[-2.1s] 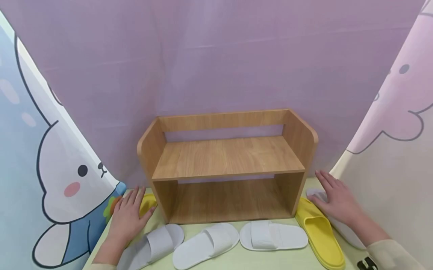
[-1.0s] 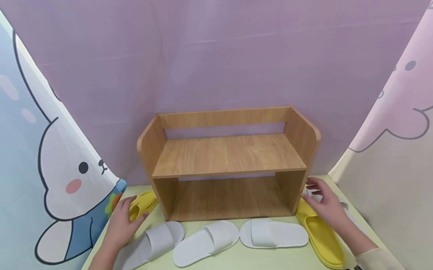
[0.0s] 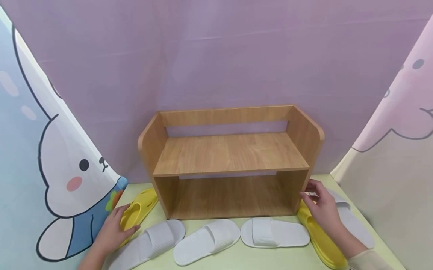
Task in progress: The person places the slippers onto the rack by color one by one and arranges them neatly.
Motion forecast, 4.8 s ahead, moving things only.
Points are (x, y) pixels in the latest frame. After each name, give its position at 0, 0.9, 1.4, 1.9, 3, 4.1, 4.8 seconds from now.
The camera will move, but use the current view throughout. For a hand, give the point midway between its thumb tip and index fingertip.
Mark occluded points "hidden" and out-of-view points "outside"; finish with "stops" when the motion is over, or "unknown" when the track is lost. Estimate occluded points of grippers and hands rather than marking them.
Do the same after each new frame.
yellow slipper: (137, 210) (136, 211) (137, 211) (136, 205) (124, 184) (117, 166) (114, 158)
left hand: (134, 216) (126, 224) (127, 224) (126, 218) (111, 199) (107, 186) (104, 180)

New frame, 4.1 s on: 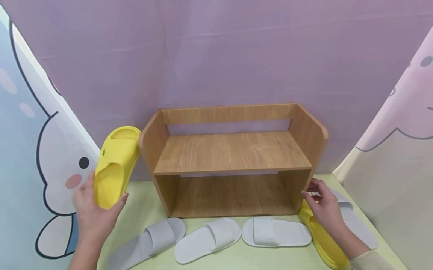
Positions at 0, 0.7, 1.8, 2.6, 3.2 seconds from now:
yellow slipper: (116, 167) (112, 158) (167, 152) (179, 149) (180, 150)
left hand: (107, 185) (104, 178) (154, 170) (169, 164) (174, 161)

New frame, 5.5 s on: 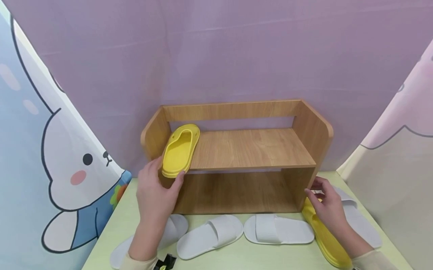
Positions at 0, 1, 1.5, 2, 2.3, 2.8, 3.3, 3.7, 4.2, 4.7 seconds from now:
left hand: (171, 166) (158, 190) (159, 190) (162, 192) stops
right hand: (307, 186) (306, 186) (306, 186) (306, 186) (306, 186) (307, 186) (306, 186) (308, 189) (315, 202) (320, 210)

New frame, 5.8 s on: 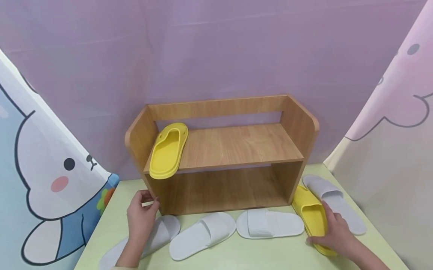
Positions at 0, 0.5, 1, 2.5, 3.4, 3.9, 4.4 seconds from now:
yellow slipper: (314, 220) (313, 218) (312, 206) (328, 163) (339, 141) (347, 134) (332, 135)
right hand: (316, 220) (315, 219) (317, 210) (329, 178) (341, 162) (347, 157) (334, 159)

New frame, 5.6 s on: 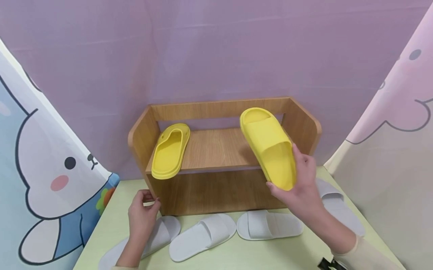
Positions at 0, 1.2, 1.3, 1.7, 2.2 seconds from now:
yellow slipper: (270, 147) (222, 142) (219, 144) (218, 141) (214, 141)
right hand: (279, 166) (229, 152) (228, 152) (227, 148) (220, 149)

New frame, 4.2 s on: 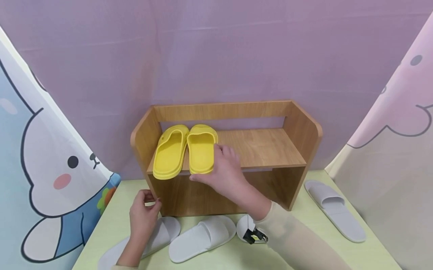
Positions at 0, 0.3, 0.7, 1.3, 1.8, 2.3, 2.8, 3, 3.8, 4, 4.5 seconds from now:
right hand: (198, 164) (195, 164) (194, 163) (194, 163) (204, 165) (224, 175) (246, 194) (254, 199) (271, 225) (272, 226) (275, 229)

